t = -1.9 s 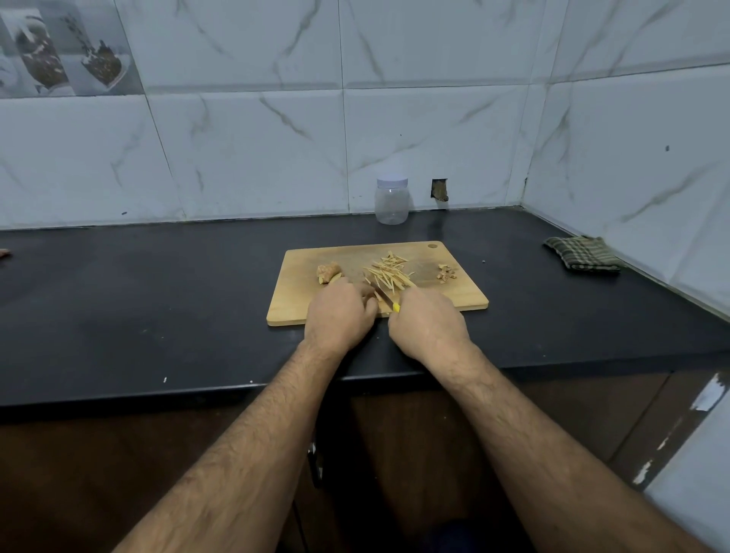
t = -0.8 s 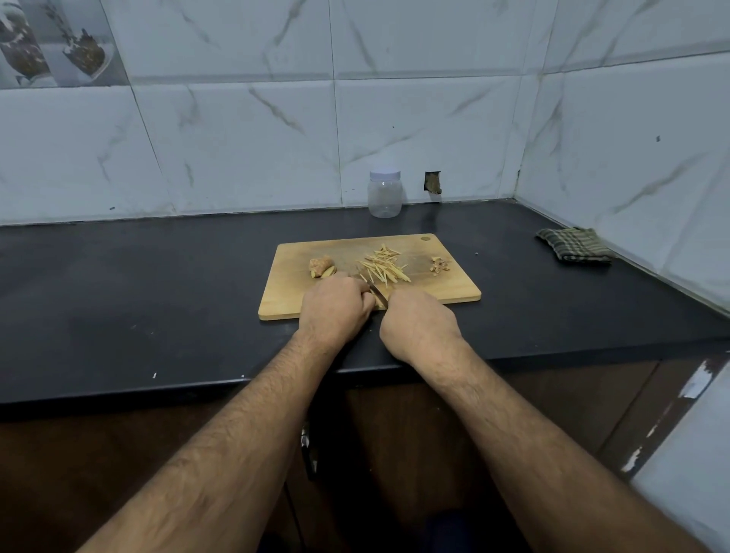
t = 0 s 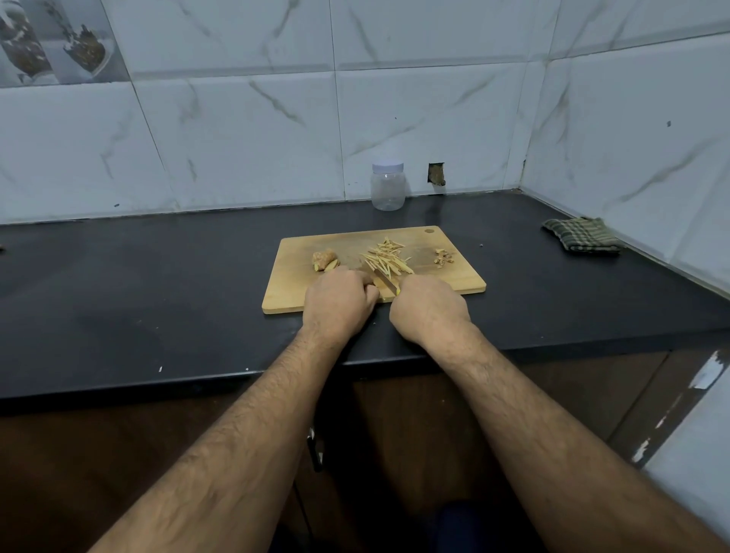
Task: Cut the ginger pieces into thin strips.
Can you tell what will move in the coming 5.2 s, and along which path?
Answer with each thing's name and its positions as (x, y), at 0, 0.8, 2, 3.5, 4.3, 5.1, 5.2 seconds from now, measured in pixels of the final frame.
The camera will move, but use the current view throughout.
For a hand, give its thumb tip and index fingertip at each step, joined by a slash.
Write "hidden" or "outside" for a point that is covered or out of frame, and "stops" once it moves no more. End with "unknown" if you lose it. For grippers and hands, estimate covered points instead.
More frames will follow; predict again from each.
small knife with yellow handle: (391, 286) (393, 278) (380, 272) (380, 285) (387, 295) (378, 287) (378, 288)
ginger slice: (332, 266) (332, 266) hidden (367, 279) stops
left hand: (366, 280)/(367, 290) (351, 278)/(353, 287) (336, 269)/(348, 273) (363, 278)/(368, 274) stops
right hand: (406, 299)/(400, 295) (408, 288)/(405, 289) (388, 279)/(391, 288) (391, 299)/(392, 299) (399, 319)/(405, 319) (387, 310)/(389, 309) (386, 314)/(389, 312)

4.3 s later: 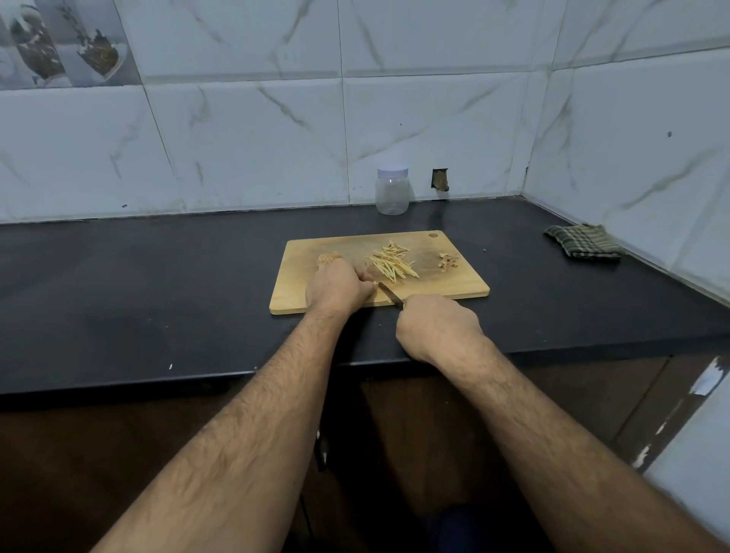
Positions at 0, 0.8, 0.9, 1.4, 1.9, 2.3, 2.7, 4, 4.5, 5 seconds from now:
small knife with yellow handle: (392, 296) (383, 289) (384, 290) (393, 291) (385, 289) (388, 296) (390, 291) (387, 288) (382, 288) (378, 288)
right hand: (404, 321)/(410, 321) (392, 311)/(394, 311) (392, 316)/(394, 314) (405, 311)/(408, 317) (394, 311)/(395, 311) (400, 322)/(403, 322) (403, 313)/(404, 316) (402, 313)/(401, 312) (391, 312)/(396, 308) (391, 314)/(391, 312)

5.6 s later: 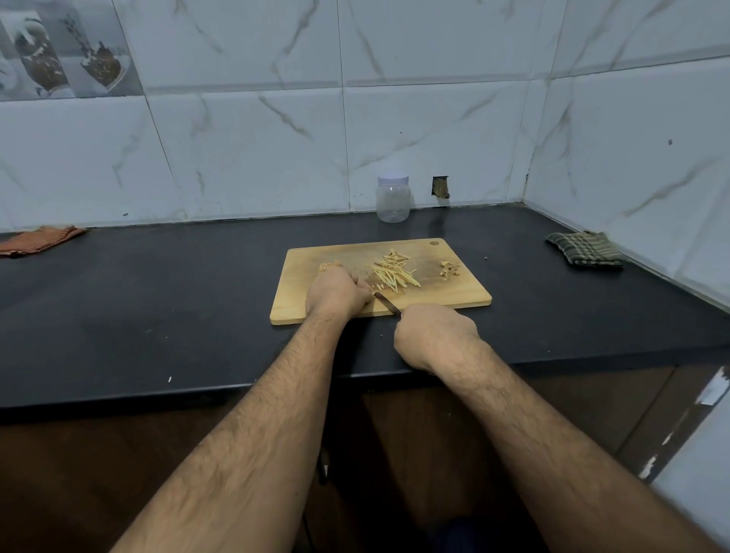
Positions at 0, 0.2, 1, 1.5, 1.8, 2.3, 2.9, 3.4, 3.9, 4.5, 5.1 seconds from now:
small knife with yellow handle: (390, 306) (390, 298) (400, 287) (386, 283) (384, 283) (383, 283) (383, 283) (394, 292) (386, 298) stops
ginger slice: hidden hidden hidden (338, 278) hidden hidden hidden (371, 295) (369, 297) hidden hidden
left hand: (366, 288)/(363, 294) (368, 294)/(368, 297) (343, 282)/(349, 281) (322, 280)/(331, 268) (336, 276)/(342, 277) (335, 271)/(337, 276) (339, 278)/(340, 275) (370, 282)/(366, 290) (369, 296)/(365, 292) (351, 292)/(360, 290) (363, 291)/(368, 291)
right hand: (403, 332)/(407, 332) (406, 323)/(407, 324) (423, 302)/(419, 311) (402, 298)/(403, 313) (394, 293)/(397, 303) (395, 290)/(398, 303) (395, 290)/(398, 304) (409, 311)/(408, 325) (402, 319)/(403, 331) (396, 318)/(398, 331) (394, 317)/(397, 319)

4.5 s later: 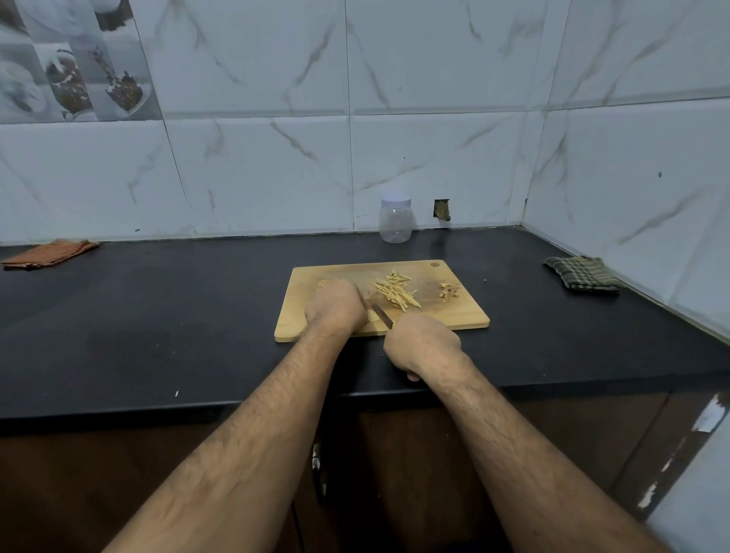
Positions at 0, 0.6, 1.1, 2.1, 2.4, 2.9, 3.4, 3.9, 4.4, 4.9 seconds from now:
left hand: (354, 311)/(363, 309) (365, 311)/(370, 310) stops
right hand: (397, 338)/(398, 351) (395, 337)/(397, 338) (395, 337)/(396, 337) (407, 354)/(410, 354) (401, 339)/(404, 338) (394, 340)/(396, 338) (400, 354)/(402, 352) (396, 338)/(400, 340) (392, 342)/(394, 342) (400, 358)/(406, 356)

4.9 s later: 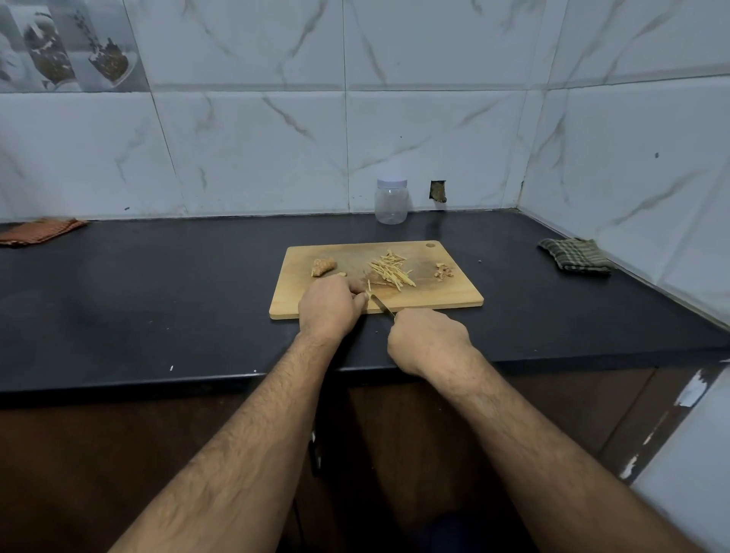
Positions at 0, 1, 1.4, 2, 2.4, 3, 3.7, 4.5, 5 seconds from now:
small knife with yellow handle: (384, 308) (372, 298) (381, 305) (388, 301) (380, 296) (377, 298) (380, 296) (378, 302) (384, 301)
right hand: (395, 334)/(401, 333) (386, 320)/(384, 322) (397, 337)/(397, 335) (398, 320)/(402, 324) (392, 316)/(394, 319) (389, 317)/(390, 318) (389, 316)/(394, 319) (389, 323)/(393, 325) (394, 319)/(399, 322)

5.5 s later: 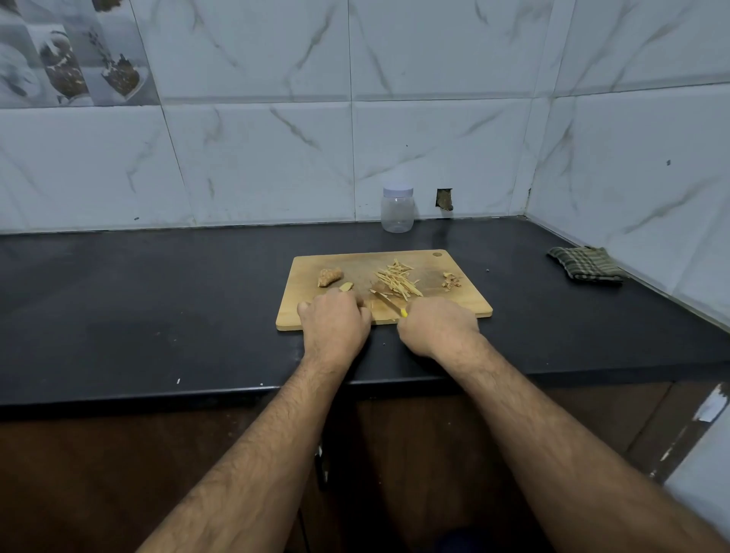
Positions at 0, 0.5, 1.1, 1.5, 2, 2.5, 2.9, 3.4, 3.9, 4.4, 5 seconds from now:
small ginger slice: (346, 286) (346, 286) (346, 286) (353, 285) (361, 294) (370, 304) stops
left hand: (356, 302)/(358, 305) (350, 300)/(355, 303) (338, 284)/(341, 273) (339, 285)/(338, 286) (361, 294)/(350, 300) (359, 300)/(360, 291) (371, 299)/(367, 296) (377, 306)/(371, 297) stops
right hand: (410, 318)/(413, 324) (399, 325)/(405, 334) (417, 311)/(416, 319) (407, 313)/(409, 319) (407, 317)/(407, 326) (406, 317)/(412, 335) (398, 318)/(406, 336) (398, 319)/(400, 329) (398, 323)/(397, 323) (408, 348)/(408, 346) (395, 327)/(396, 328)

